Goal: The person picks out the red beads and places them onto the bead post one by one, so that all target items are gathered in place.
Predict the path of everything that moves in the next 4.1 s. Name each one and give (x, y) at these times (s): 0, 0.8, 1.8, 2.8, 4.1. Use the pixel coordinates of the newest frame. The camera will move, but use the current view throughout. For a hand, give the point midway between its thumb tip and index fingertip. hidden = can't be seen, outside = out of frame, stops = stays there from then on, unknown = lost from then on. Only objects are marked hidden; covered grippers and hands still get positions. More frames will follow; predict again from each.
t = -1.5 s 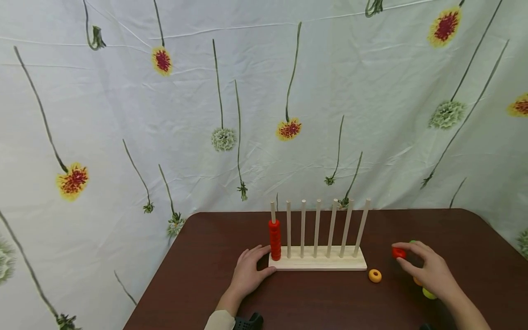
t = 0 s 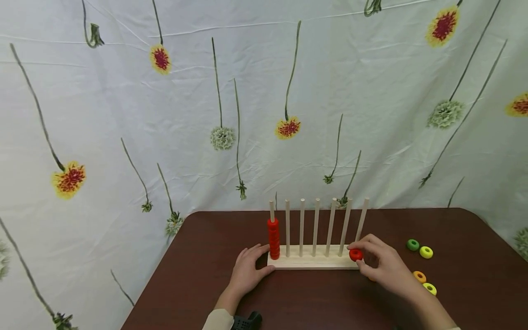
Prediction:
red ring-shaped bead: (356, 255) (332, 251) (311, 243) (298, 230) (276, 202)
right hand: (341, 255) (319, 252) (297, 245) (283, 232) (264, 202)

